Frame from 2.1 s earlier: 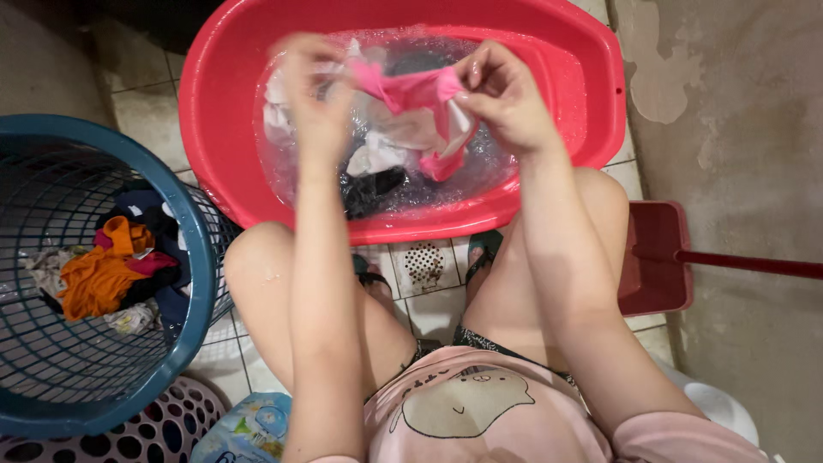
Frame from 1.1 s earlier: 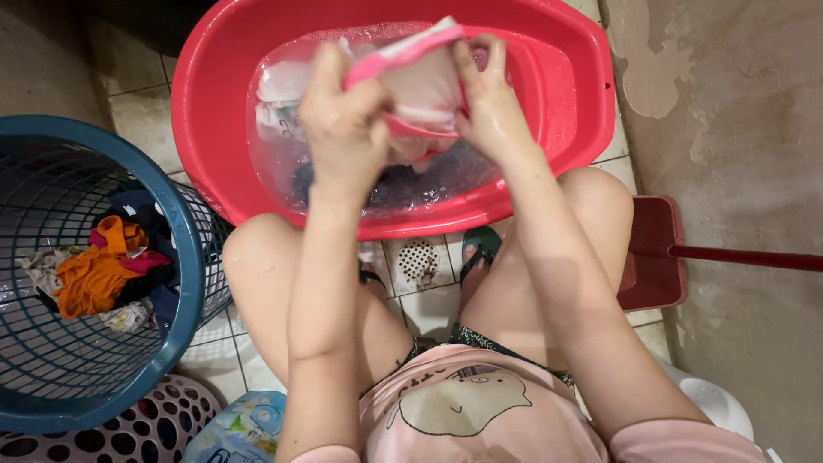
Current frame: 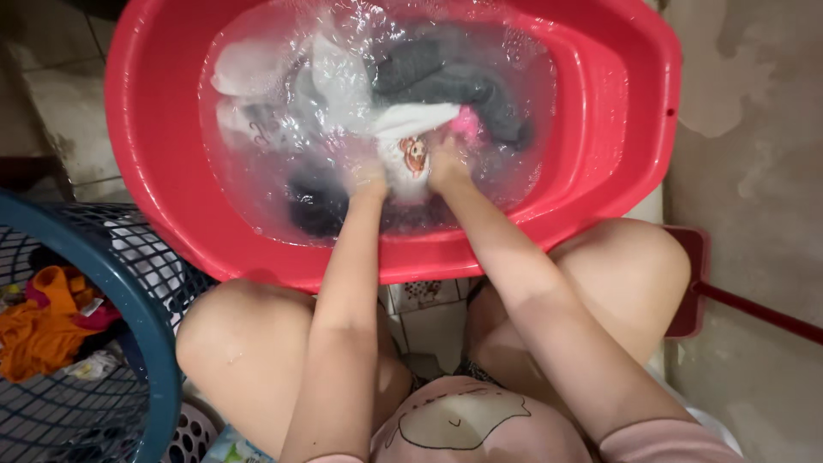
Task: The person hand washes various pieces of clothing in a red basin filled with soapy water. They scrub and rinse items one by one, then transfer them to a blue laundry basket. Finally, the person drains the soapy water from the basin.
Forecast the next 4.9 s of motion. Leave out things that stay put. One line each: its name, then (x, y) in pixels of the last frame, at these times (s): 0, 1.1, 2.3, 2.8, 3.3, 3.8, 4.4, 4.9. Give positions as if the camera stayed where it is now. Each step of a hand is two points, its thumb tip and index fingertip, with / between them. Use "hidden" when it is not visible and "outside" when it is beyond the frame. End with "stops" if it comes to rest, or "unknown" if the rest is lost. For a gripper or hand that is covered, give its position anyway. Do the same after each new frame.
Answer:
white and pink garment: (411, 144) (435, 119) (404, 109) (393, 123) (405, 142) (441, 139) (407, 116) (405, 145)
left hand: (370, 153)/(365, 141) (471, 166)/(480, 84) (509, 188)/(488, 171) (338, 96)/(334, 92) (396, 150)/(374, 131) (532, 229)/(519, 208) (338, 99)/(301, 110) (397, 175)/(384, 148)
right hand: (430, 172)/(431, 142) (573, 31)/(538, 32) (465, 98)/(439, 96) (435, 106)/(432, 100) (437, 125)/(429, 137) (481, 108)/(438, 96) (481, 96)/(491, 86) (428, 176)/(428, 156)

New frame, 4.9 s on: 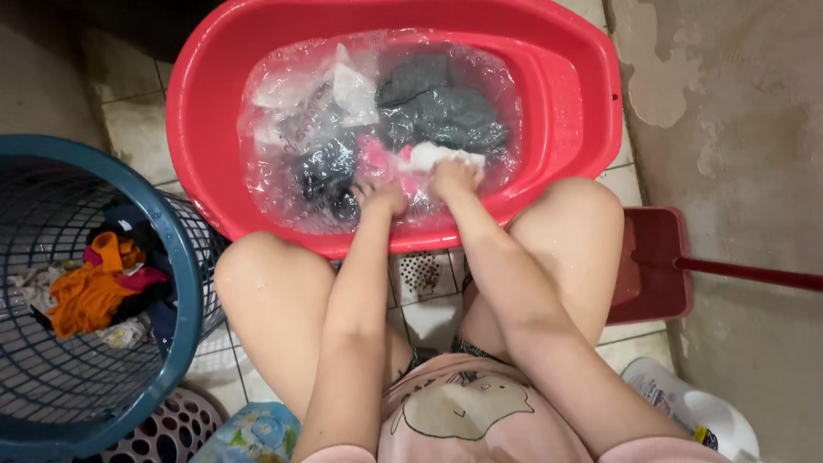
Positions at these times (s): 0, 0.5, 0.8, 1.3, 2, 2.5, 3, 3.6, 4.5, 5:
white and pink garment: (414, 162) (364, 98) (391, 131) (417, 142) (418, 153) (182, 129) (79, 237) stops
black garment: (329, 180) (329, 180) (329, 180) (329, 180) (329, 180) (329, 180) (329, 180) (400, 179) (411, 191) (441, 139)
left hand: (405, 180)/(394, 158) (298, 67)/(304, 48) (342, 97)/(370, 92) (380, 115)/(412, 111) (419, 145)/(407, 149) (181, 170)/(201, 110) (236, 119)/(239, 110) (391, 170)/(380, 156) (399, 186)/(403, 182) (424, 167)/(415, 183)
right hand: (434, 181)/(433, 166) (427, 112)/(420, 91) (420, 141)/(422, 96) (412, 127)/(424, 103) (423, 127)/(415, 136) (246, 167)/(223, 94) (295, 153)/(282, 136) (424, 164)/(426, 148) (431, 191)/(417, 182) (474, 108)/(479, 65)

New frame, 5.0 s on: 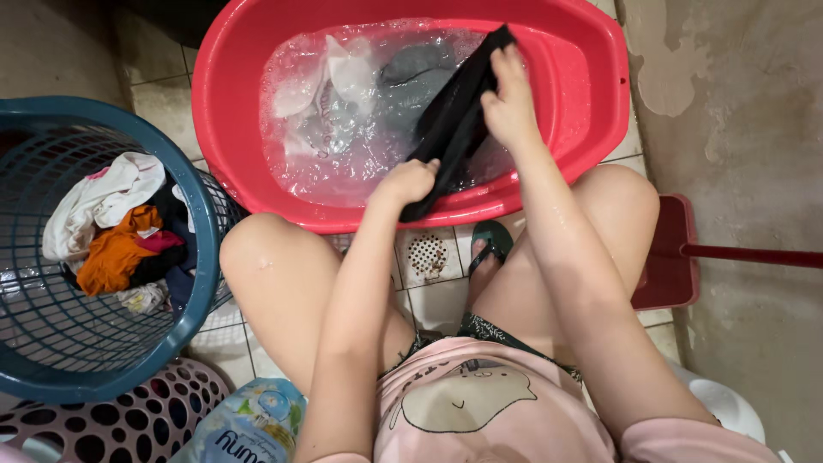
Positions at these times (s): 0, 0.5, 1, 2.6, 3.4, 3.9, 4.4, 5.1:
black garment: (455, 122) (414, 127) (425, 142) (453, 94) (436, 156) (442, 159) (503, 159) (447, 175)
left hand: (435, 154)/(426, 170) (360, 150)/(354, 114) (398, 177)/(393, 146) (360, 116)/(349, 43) (407, 183)/(408, 157) (425, 191)/(393, 180) (491, 93)/(469, 25) (435, 159)/(421, 144)
right hand: (486, 97)/(493, 54) (478, 159)/(484, 93) (453, 183)/(456, 142) (509, 133)/(535, 41) (463, 187)/(463, 154) (485, 169)/(485, 129) (483, 78)/(477, 32) (455, 158)/(439, 122)

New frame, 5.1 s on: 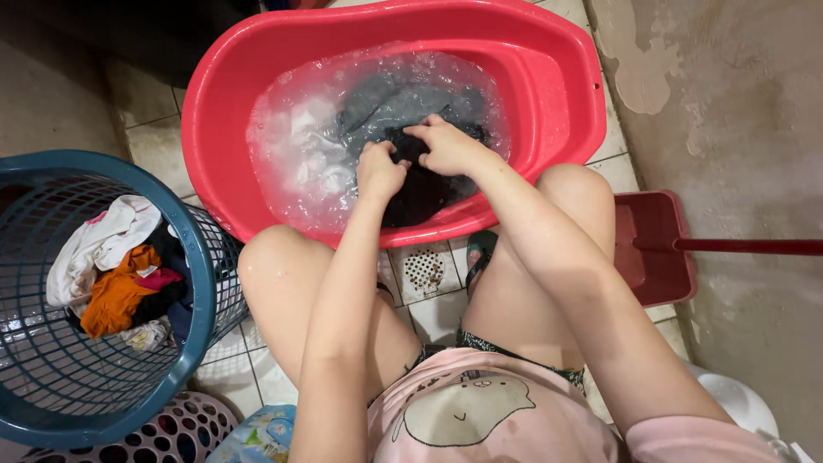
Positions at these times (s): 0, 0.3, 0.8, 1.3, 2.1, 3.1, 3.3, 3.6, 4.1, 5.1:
black garment: (418, 177) (418, 173) (422, 124) (424, 78) (421, 110) (398, 108) (417, 124) (404, 133) (403, 146) (412, 131)
left hand: (408, 165)/(393, 152) (407, 151)/(394, 144) (403, 112)/(404, 103) (350, 108)/(373, 126) (474, 159)/(462, 152) (374, 136)/(348, 88) (381, 151)/(377, 118) (369, 153)/(365, 134) (343, 148)/(326, 145) (353, 163)/(359, 148)
right hand: (426, 160)/(407, 128) (428, 164)/(408, 120) (422, 180)/(431, 114) (452, 109)/(438, 70) (434, 106)/(416, 99) (469, 132)/(465, 97) (457, 130)/(448, 85) (442, 142)/(431, 95) (430, 122)/(425, 93) (464, 119)/(440, 82)

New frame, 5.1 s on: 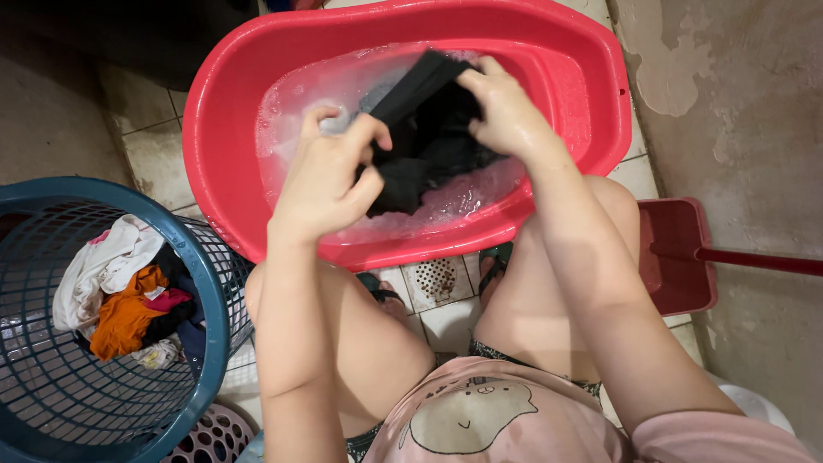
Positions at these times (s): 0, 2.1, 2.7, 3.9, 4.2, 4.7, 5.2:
black garment: (424, 131) (444, 139) (443, 66) (438, 112) (462, 107) (425, 130) (175, 314)
left hand: (365, 167)/(370, 151) (418, 75)/(387, 54) (333, 41)/(354, 19) (380, 90)/(407, 74) (458, 108)/(442, 106) (417, 127)/(402, 126) (110, 216)/(26, 225)

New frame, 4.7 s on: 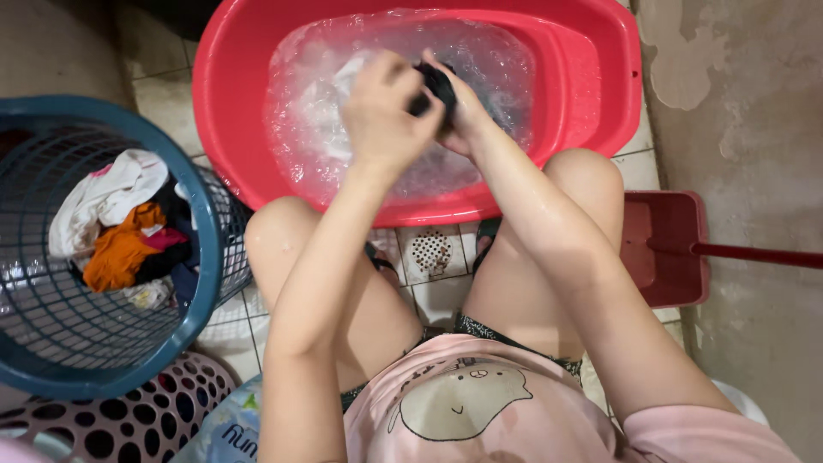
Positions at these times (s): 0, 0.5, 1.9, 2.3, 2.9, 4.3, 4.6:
black garment: (435, 93) (169, 262) stops
gray garment: (495, 103) (495, 103) (437, 125) (445, 126) (422, 122) (435, 138) (424, 136)
left hand: (427, 91)/(411, 88) (103, 154)/(13, 153) (410, 136)/(417, 140) (420, 152)/(414, 145) (413, 135)/(398, 118) (404, 184)/(399, 152) (392, 155)/(372, 127)
right hand: (434, 63)/(417, 77) (282, 212)/(229, 192) (479, 84)/(486, 71) (457, 164)/(458, 153) (434, 129)/(443, 119) (460, 177)/(460, 142) (463, 151)/(465, 96)

